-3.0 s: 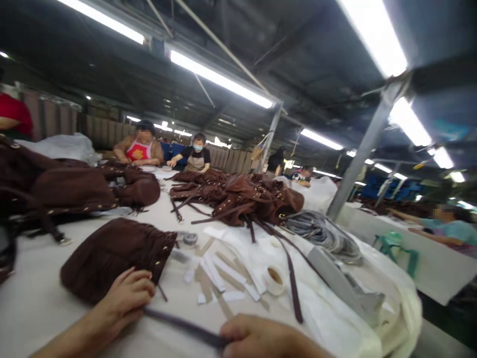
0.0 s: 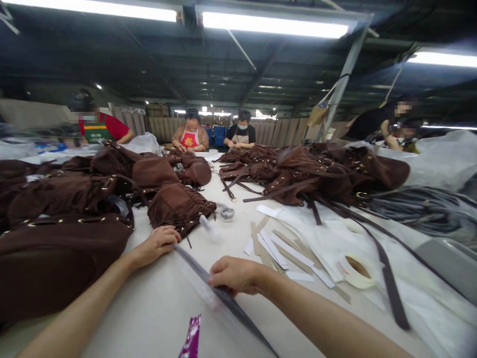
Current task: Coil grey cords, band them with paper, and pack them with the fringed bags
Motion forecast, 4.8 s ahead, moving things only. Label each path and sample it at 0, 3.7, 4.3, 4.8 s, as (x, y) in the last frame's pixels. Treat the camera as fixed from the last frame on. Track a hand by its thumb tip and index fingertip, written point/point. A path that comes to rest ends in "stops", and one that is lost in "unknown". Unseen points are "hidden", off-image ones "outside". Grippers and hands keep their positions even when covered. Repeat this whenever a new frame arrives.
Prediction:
grey plastic-sleeved cord: (233, 306) (217, 277) (191, 301) (177, 277)
right hand: (213, 287)/(217, 287) (324, 314)/(340, 325) (312, 313)/(306, 316) (333, 318)/(342, 348)

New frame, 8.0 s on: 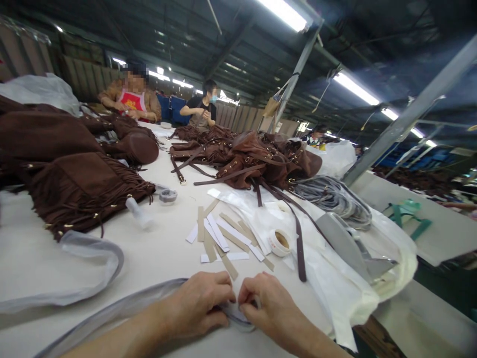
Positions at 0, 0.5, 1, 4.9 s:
grey plastic-sleeved cord: (101, 316) (100, 311) (124, 298) hidden
left hand: (223, 326)/(230, 315) (218, 320)/(215, 314) (222, 303)/(226, 306) unknown
right hand: (248, 306)/(241, 307) (233, 317)/(248, 331) (241, 323)/(258, 333) unknown

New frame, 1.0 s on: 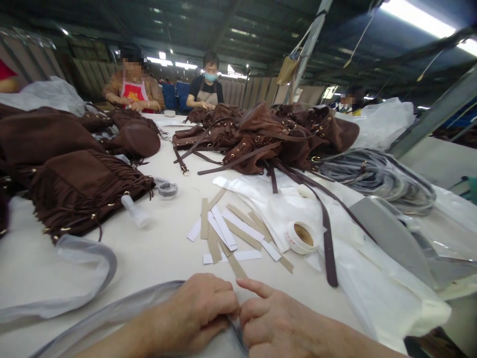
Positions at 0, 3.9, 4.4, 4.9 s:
grey plastic-sleeved cord: (101, 319) hidden hidden outside

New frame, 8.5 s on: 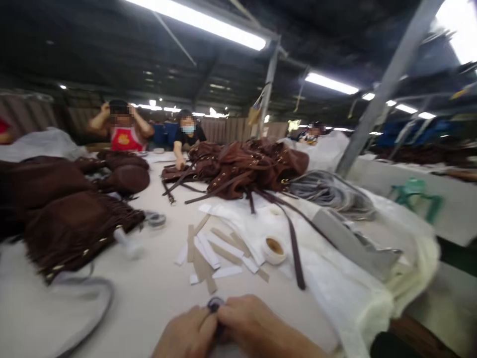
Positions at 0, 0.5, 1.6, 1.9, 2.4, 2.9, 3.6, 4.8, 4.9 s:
grey plastic-sleeved cord: (215, 306) (212, 320) (217, 320) (221, 324) (222, 321) (222, 324) (224, 330) (226, 324) (227, 325)
left hand: (214, 335)/(219, 325) (205, 342)/(208, 343) (208, 345)/(213, 342) (213, 350)/(216, 336) (219, 355)/(220, 350) outside (204, 352)/(212, 346) (223, 357)/(230, 351) outside/(222, 346)
right hand: (218, 338)/(220, 328) (221, 341)/(226, 335) (227, 343)/(230, 335) (231, 352)/(231, 346) (230, 350)/(231, 346) (229, 351)/(234, 345) outside/(239, 343) (240, 348)/(240, 350) (236, 356)/(238, 352)

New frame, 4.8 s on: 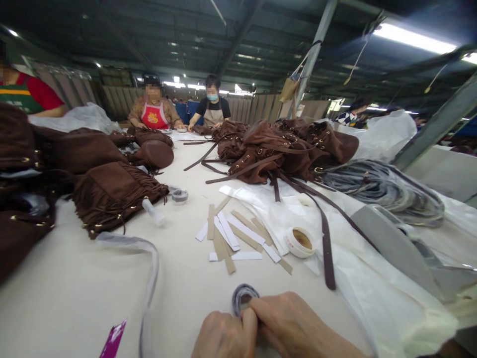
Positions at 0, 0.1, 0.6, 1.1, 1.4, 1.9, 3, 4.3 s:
grey plastic-sleeved cord: (245, 301) (246, 302) (246, 301) (249, 301) (252, 306) (253, 307) (244, 307) (240, 302)
left hand: (240, 329)/(247, 325) (235, 331)/(240, 319) (236, 326)/(242, 327) (244, 328)/(246, 334) (248, 319)/(245, 321) (246, 322)/(247, 323) (224, 321)/(237, 318) (233, 315)/(233, 323)
right hand: (258, 326)/(258, 329) (254, 332)/(257, 330) (256, 323)/(258, 325) (255, 332)/(261, 329) (261, 329)/(271, 332) (266, 333)/(271, 336) (252, 326)/(259, 332) (249, 283)/(233, 287)

